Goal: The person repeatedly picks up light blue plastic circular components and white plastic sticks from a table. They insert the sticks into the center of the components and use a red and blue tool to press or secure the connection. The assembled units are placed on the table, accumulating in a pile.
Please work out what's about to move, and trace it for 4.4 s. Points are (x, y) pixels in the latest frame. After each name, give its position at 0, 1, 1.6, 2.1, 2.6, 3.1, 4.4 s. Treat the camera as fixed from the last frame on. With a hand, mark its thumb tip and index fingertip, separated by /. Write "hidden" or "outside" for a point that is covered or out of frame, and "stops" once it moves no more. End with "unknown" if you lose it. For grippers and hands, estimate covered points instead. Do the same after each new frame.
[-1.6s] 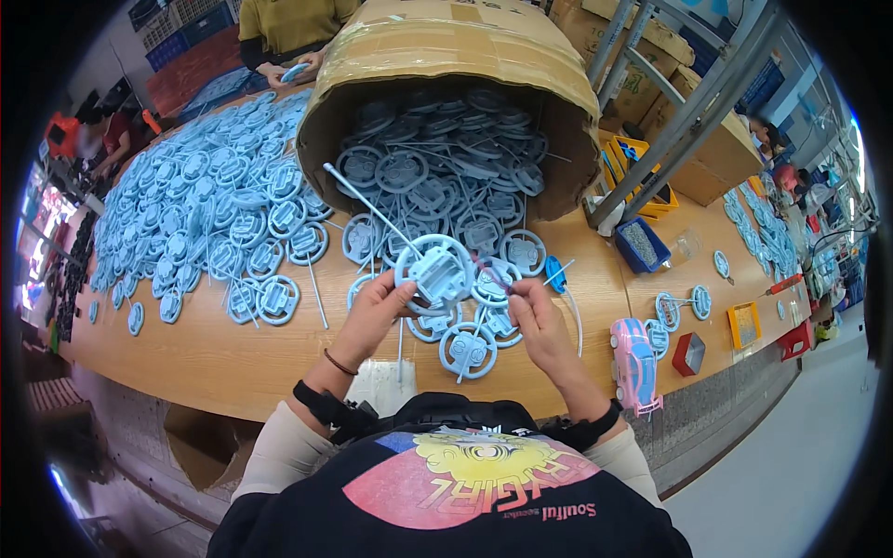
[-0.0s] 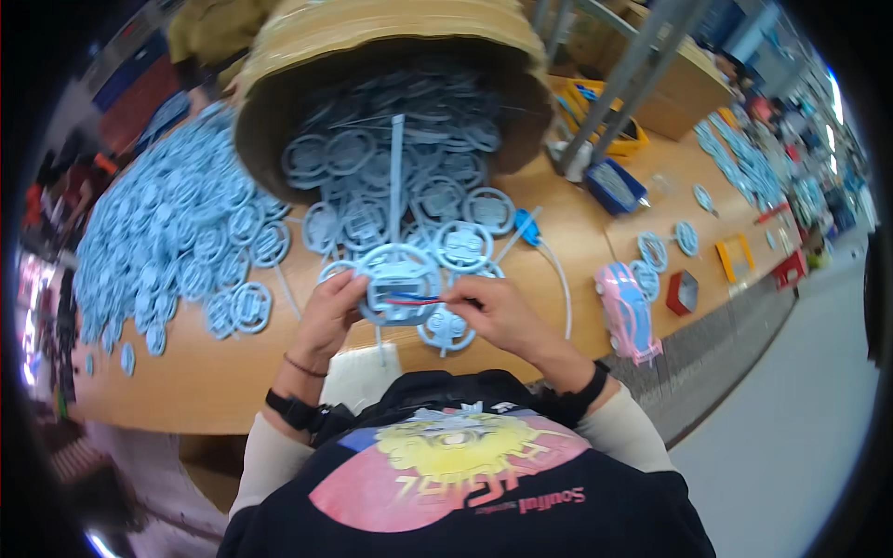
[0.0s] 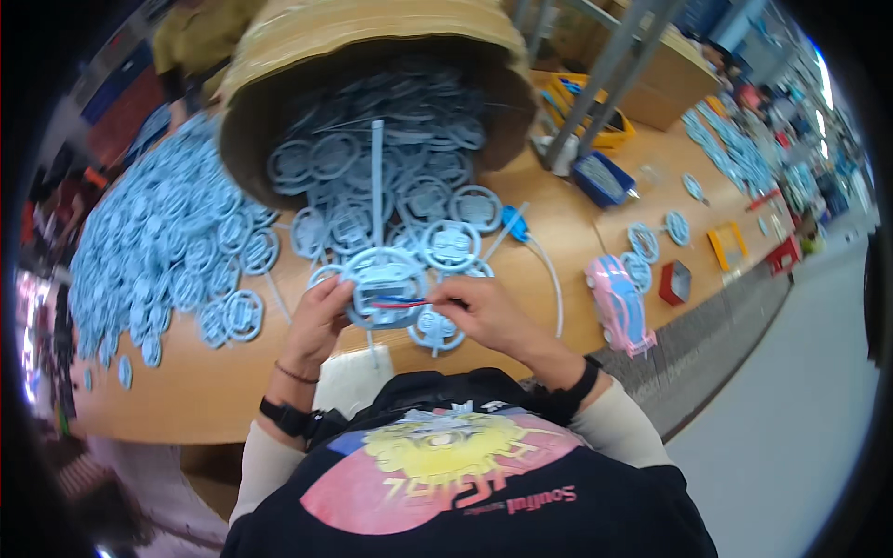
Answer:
red and blue two-pronged probe tool: (407, 303) (419, 296) (393, 329) (408, 326) (405, 328) (411, 318) (399, 327)
light blue toy steering wheel with antenna: (384, 287) (188, 215) hidden hidden hidden hidden hidden
light blue toy steering wheel with antenna: (328, 283) (328, 283) (348, 306) (384, 316) (385, 316) (239, 285) hidden
light blue toy steering wheel with antenna: (310, 232) (310, 232) (310, 232) (310, 232) (310, 232) (310, 232) (314, 310)
left hand: (348, 279)/(363, 279) (190, 255)/(199, 245) (330, 305)/(342, 305) (354, 310)/(367, 307) (347, 300)/(374, 296) (212, 286)/(230, 270) (300, 314)/(307, 298)
right hand: (439, 308)/(437, 302) (441, 309)/(442, 303) (413, 336)/(417, 330) (435, 332)/(438, 328) (428, 336)/(431, 330) (430, 325)/(432, 318) (424, 332)/(427, 327)

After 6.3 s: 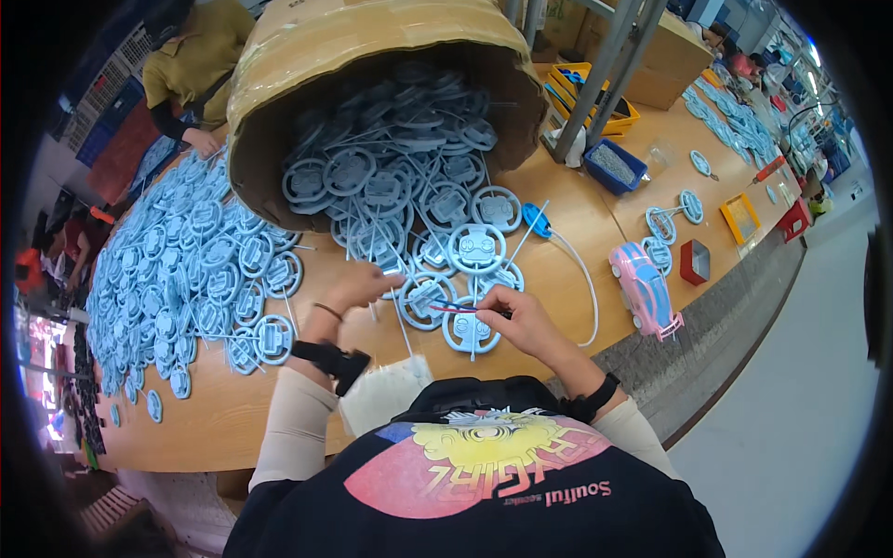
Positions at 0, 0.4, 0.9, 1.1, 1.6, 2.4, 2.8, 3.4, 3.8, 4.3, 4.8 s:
red and blue two-pronged probe tool: (460, 308) (465, 312) (450, 328) (452, 330) (441, 332) (494, 285) (511, 273) (464, 298) (467, 303) (448, 317) (479, 293)
light blue toy steering wheel with antenna: (426, 300) (410, 308) (424, 323) (430, 322) (425, 324) hidden hidden hidden hidden hidden hidden
light blue toy steering wheel with antenna: (476, 248) (476, 248) (476, 248) (476, 248) (476, 248) (476, 248) (481, 246) (438, 287) (451, 290) (436, 304) (199, 307)
left hand: (378, 265)/(371, 277) (405, 308)/(388, 305) (396, 318)/(401, 310) (399, 315)/(405, 307) (386, 310)/(406, 310) (203, 287)/(221, 267) (448, 257)/(467, 235) (413, 268)/(419, 276) (417, 277)/(430, 277) (396, 288)/(423, 285) (192, 320)/(201, 305)
right hand: (478, 319)/(481, 314) (482, 318)/(485, 314) (476, 328)/(480, 322) (476, 330)/(478, 324) (467, 333)/(469, 328) (514, 296)/(516, 294) (533, 289)/(535, 287) (490, 305)/(493, 301) (494, 311)/(495, 307) (474, 324)/(474, 320) (500, 304)/(502, 299)

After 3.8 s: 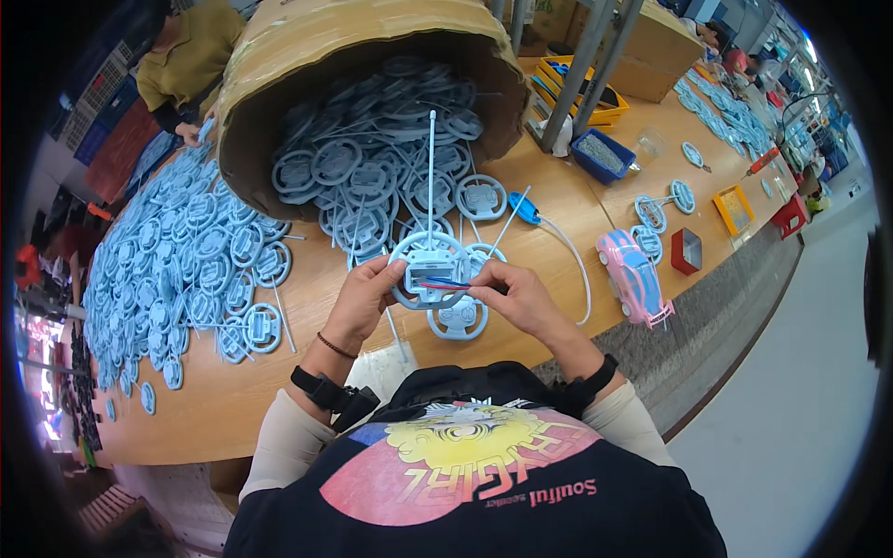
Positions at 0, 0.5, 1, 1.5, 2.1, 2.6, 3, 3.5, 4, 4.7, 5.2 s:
red and blue two-pronged probe tool: (449, 286) (430, 300) (463, 277) (491, 252) (437, 299) (434, 297) (424, 292) (430, 291) (423, 307) stops
light blue toy steering wheel with antenna: (430, 269) (418, 284) (193, 292) hidden hidden hidden hidden hidden hidden hidden hidden
light blue toy steering wheel with antenna: (458, 314) (458, 314) (458, 314) (465, 310) (384, 295) (413, 280) (402, 279) (412, 278) (407, 295) (385, 308) (396, 292)
left hand: (400, 259)/(413, 260) (379, 271)/(408, 269) (186, 305)/(195, 292) (484, 331)/(474, 272) (359, 281)/(372, 276) (377, 275)/(392, 267) (362, 274)/(386, 265) (376, 277)/(392, 267) (370, 283)/(401, 279) (355, 297)/(381, 293) (364, 284)/(394, 280)
right hand: (476, 294)/(477, 290) (456, 307)/(457, 303) (483, 288)/(486, 283) (511, 268)/(514, 265) (464, 306)/(467, 302) (462, 303)/(465, 298) (457, 301)/(462, 296) (461, 297)/(465, 292) (452, 312)/(458, 306) (447, 312)/(451, 307) (440, 308)/(445, 304)

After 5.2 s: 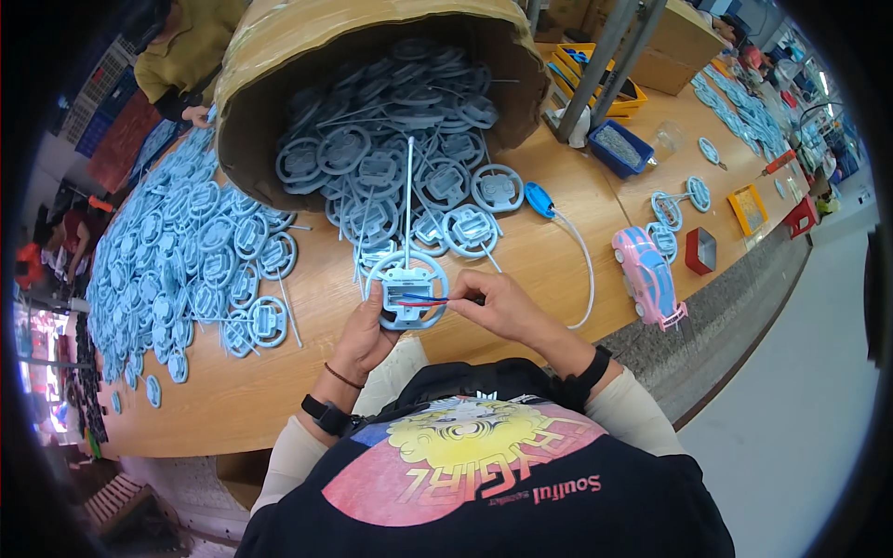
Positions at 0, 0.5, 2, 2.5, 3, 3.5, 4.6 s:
light blue toy steering wheel with antenna: (407, 290) (368, 315) hidden hidden hidden hidden hidden
light blue toy steering wheel with antenna: (470, 230) (470, 230) (399, 295) (420, 284) (412, 288) (413, 279) hidden
left hand: (373, 281)/(405, 276) (335, 298)/(359, 305) (371, 279)/(386, 279) (388, 282)/(405, 277) (377, 280)/(405, 272) (375, 272)/(397, 262) (385, 242)/(366, 207)

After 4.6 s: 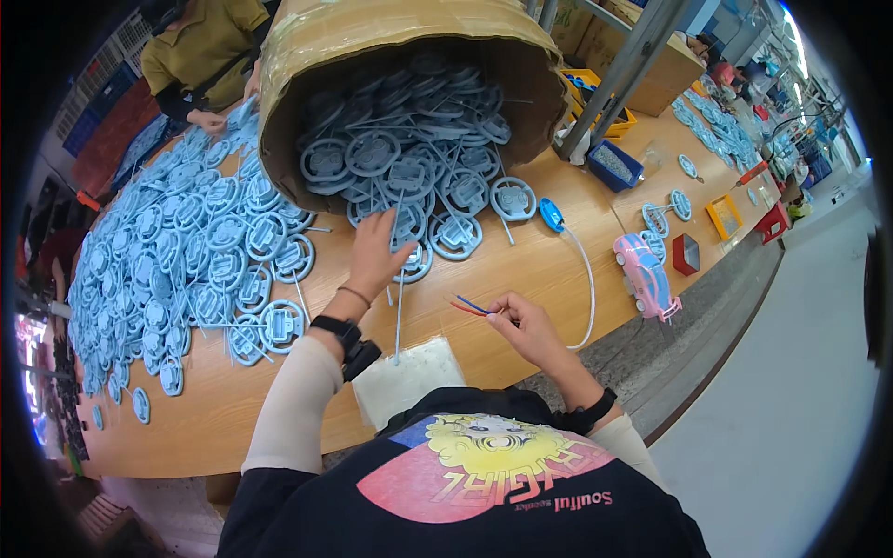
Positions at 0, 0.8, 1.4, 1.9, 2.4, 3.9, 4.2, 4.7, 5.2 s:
red and blue two-pronged probe tool: (473, 307) (478, 256) (515, 219) (464, 276) (474, 286) (482, 277) (500, 267) (523, 223) (484, 269)
light blue toy steering wheel with antenna: (399, 223) (469, 285) (485, 256) (433, 269) (454, 277) hidden hidden hidden hidden
light blue toy steering wheel with antenna: hidden hidden hidden hidden hidden (445, 274) (457, 280) (502, 241) (458, 259)
left hand: (410, 246)/(394, 211) (488, 312)/(462, 258) (455, 288)/(463, 271) (402, 270)/(415, 263) (424, 276)/(433, 270) (362, 255)/(351, 236) (447, 309)/(442, 262) (464, 289)/(445, 255) (417, 260)/(423, 251)
right hand: (492, 319)/(495, 316) (478, 273)/(480, 280) (520, 245)/(517, 251) (489, 279)/(485, 268) (497, 288)/(497, 281) (500, 286)/(501, 280) (500, 283)/(503, 275) (516, 243)/(508, 252) (499, 280)/(495, 265)

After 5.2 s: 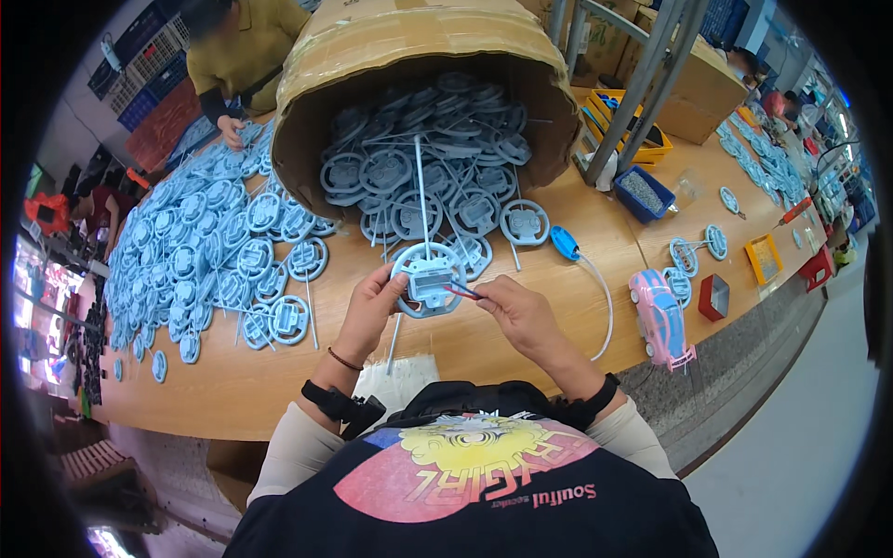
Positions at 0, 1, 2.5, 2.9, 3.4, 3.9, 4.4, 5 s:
red and blue two-pronged probe tool: (465, 292) (447, 312) (479, 290) (496, 289) (533, 237) (457, 282) (456, 315) (456, 309)
light blue toy steering wheel with antenna: (427, 279) (445, 296) hidden hidden hidden hidden hidden hidden
light blue toy steering wheel with antenna: (407, 269) (407, 269) (407, 269) (427, 275) (483, 262) (417, 271) (436, 294) (439, 297)
left hand: (403, 275)/(414, 268) (415, 292)/(426, 290) (374, 267)/(356, 241) (435, 304)/(427, 260) (441, 303)/(433, 268) (399, 279)/(411, 267) (410, 295)/(423, 285) (415, 299)/(426, 284)
right hand: (479, 305)/(477, 289) (484, 318)/(454, 306) (493, 301)/(494, 293) (499, 302)/(504, 297) (522, 257)/(518, 273) (477, 296)/(471, 281) (474, 313)/(488, 307) (476, 307)/(495, 298)

